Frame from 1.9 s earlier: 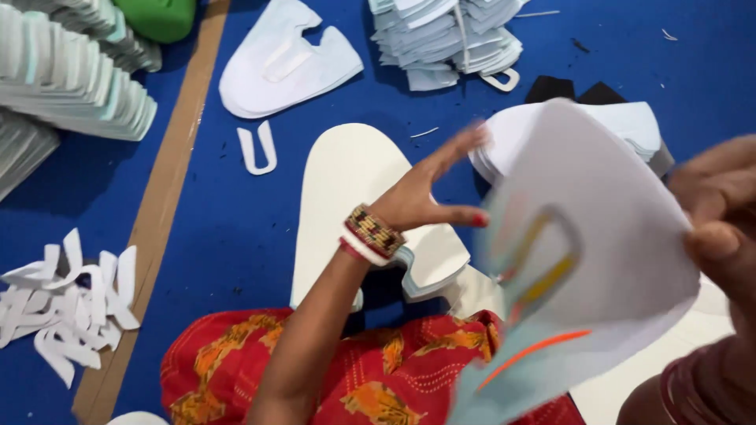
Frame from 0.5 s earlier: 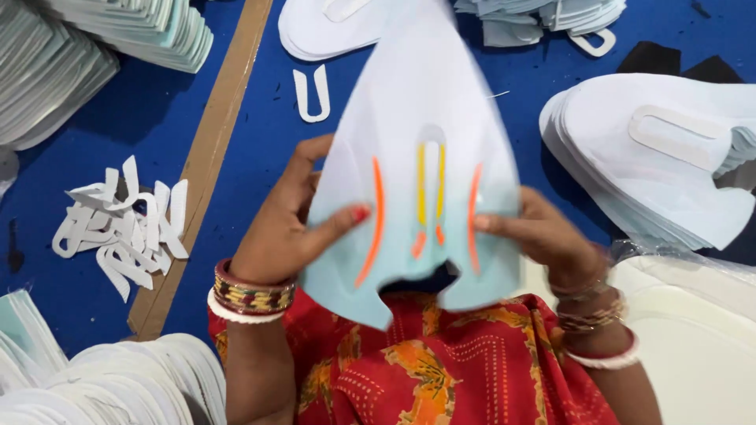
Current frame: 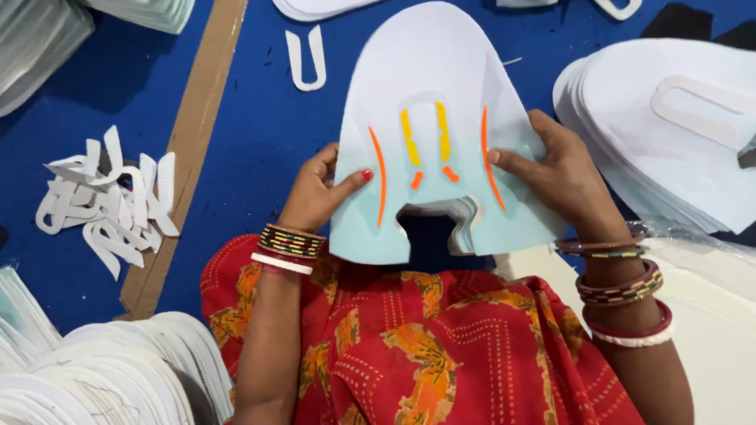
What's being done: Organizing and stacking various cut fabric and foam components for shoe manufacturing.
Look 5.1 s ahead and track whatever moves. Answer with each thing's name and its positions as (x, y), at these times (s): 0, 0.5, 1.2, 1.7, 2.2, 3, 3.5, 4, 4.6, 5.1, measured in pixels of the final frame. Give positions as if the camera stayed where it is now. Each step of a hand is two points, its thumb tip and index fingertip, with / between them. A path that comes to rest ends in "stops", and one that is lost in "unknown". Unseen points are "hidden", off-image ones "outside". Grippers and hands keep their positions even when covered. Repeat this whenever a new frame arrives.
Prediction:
left hand: (369, 174)/(364, 152) (385, 177)/(362, 145) (389, 180)/(364, 146) (390, 179)/(362, 142) (390, 181)/(343, 115) (369, 206)/(367, 192) (350, 165)/(368, 170) (384, 217)/(364, 195) (380, 181)/(377, 159) (422, 200)/(366, 141)
right hand: (491, 157)/(513, 123) (481, 148)/(494, 136) (481, 156)/(513, 127) (495, 185)/(527, 118) (467, 168)/(494, 114) (455, 167)/(466, 119) (454, 170)/(464, 123) (453, 170)/(463, 123) (448, 175)/(457, 129) (396, 200)/(388, 149)

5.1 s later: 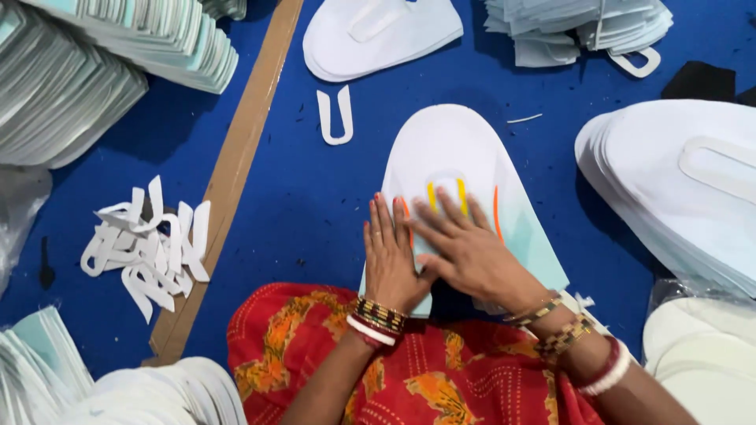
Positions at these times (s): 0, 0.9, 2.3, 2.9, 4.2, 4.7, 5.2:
cream foam cutout: hidden outside (462, 211) (470, 216) stops
white and mint shoe upper with orange and yellow stripes: (697, 171) (697, 171) (697, 171) (697, 171) outside outside outside
left hand: (448, 256)/(394, 199) (457, 264)/(402, 202) (355, 231)/(382, 211) (376, 250)/(365, 228) (563, 252)/(568, 230) (601, 221)/(605, 198) (703, 247)/(714, 216)
right hand: (422, 258)/(415, 208) (502, 194)/(510, 155) (535, 151)/(546, 140) (573, 168)/(582, 165) (601, 154)/(616, 153) (698, 149)/(691, 150) outside

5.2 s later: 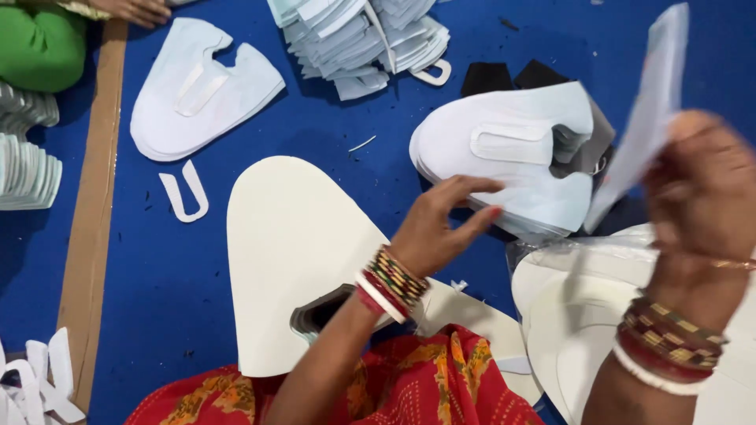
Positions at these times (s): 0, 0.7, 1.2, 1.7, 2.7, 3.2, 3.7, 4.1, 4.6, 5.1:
white and mint shoe upper with orange and yellow stripes: hidden (439, 232) (430, 227) (438, 222) (417, 191) (266, 268) (96, 354) (156, 322) (232, 258) (289, 214)
white and mint shoe upper with orange and yellow stripes: (644, 118) (451, 231) (441, 232) (460, 219) (612, 97) (704, 89) (557, 174) (526, 191) stops
left hand: (496, 214)/(498, 186) (438, 232)/(442, 221) (440, 238)/(436, 233) (421, 243)/(437, 236) (324, 258)/(343, 213) unknown
right hand: (689, 130)/(677, 139) (478, 225)/(472, 225) (459, 240)/(455, 239) (451, 231)/(491, 197) (742, 37)/(729, 68) outside (495, 240)/(508, 195) (391, 348)/(392, 237) (356, 289)/(348, 268) (375, 241)/(372, 217)

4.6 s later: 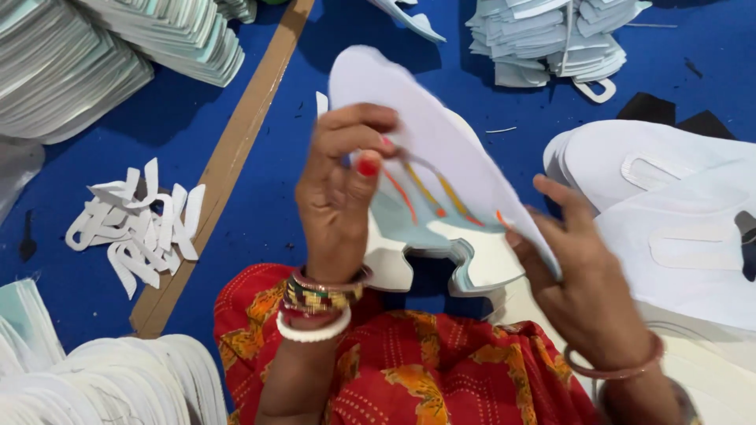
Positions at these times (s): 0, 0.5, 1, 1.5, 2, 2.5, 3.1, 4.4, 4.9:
left hand: (374, 162)/(375, 141) (382, 226)/(378, 193) (381, 216)/(375, 195) (381, 218)/(373, 199) (382, 218)/(372, 200) (385, 232)/(350, 171) (392, 245)/(378, 199) (393, 256)/(389, 214) (412, 212)/(406, 185)
right hand: (511, 241)/(505, 221) (519, 214)/(517, 193) (483, 210)/(493, 191) (479, 206)/(491, 192) (476, 209)/(501, 190) (485, 227)/(506, 168) (496, 235)/(499, 197) (450, 229)/(462, 183) (452, 230)/(463, 184)

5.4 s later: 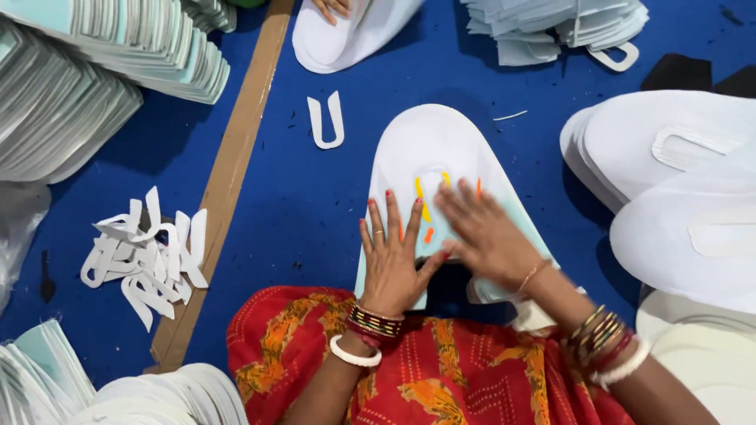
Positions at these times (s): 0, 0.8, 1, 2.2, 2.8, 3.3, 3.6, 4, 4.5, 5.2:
white and mint shoe upper with orange and yellow stripes: (703, 230) (703, 230) (703, 230) (703, 230) (703, 230) (703, 230) (703, 230) outside outside (431, 239)
cream foam cutout: hidden hidden hidden (735, 263) (314, 190) (444, 229) (455, 226) (477, 212) stops
left hand: (448, 251)/(418, 199) (452, 247)/(424, 193) (457, 251)/(433, 195) (442, 260)/(403, 191) (337, 273)/(331, 246) (393, 222)/(367, 196) (403, 226)/(362, 197) (383, 239)/(363, 208) (416, 254)/(402, 210) (396, 266)/(400, 217)
right hand: (451, 237)/(444, 190) (441, 123)/(444, 72) (440, 179)/(447, 132) outside (524, 229)/(520, 203) (505, 211)/(524, 196) (504, 215)/(534, 195) (615, 270)/(654, 239) outside (507, 247)/(491, 219)

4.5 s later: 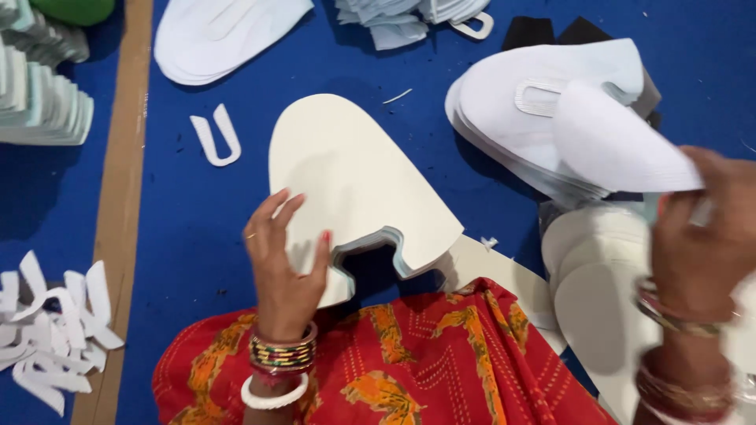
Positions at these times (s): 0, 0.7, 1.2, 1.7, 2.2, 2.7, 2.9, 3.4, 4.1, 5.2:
white and mint shoe upper with orange and yellow stripes: (626, 148) (330, 214) (314, 184) (316, 184) (320, 184) (326, 184) (328, 184) (330, 183) (330, 186) (320, 183)
left hand: (327, 236)/(301, 195) (297, 250)/(294, 201) (295, 239)/(268, 210) (296, 236)/(262, 208) (300, 233)/(265, 208) (306, 233)/(270, 208) (306, 232)/(270, 207) (309, 232)/(272, 208) (309, 234)/(274, 210) (294, 273)/(283, 257)
right hand: (682, 200)/(675, 176) (409, 208)/(394, 186) (398, 181)/(399, 160) (395, 185)/(399, 164) (391, 202)/(403, 162) (399, 216)/(408, 161) (398, 218)/(409, 160) (401, 220)/(410, 158) (447, 201)/(471, 156) (347, 209)/(343, 162)

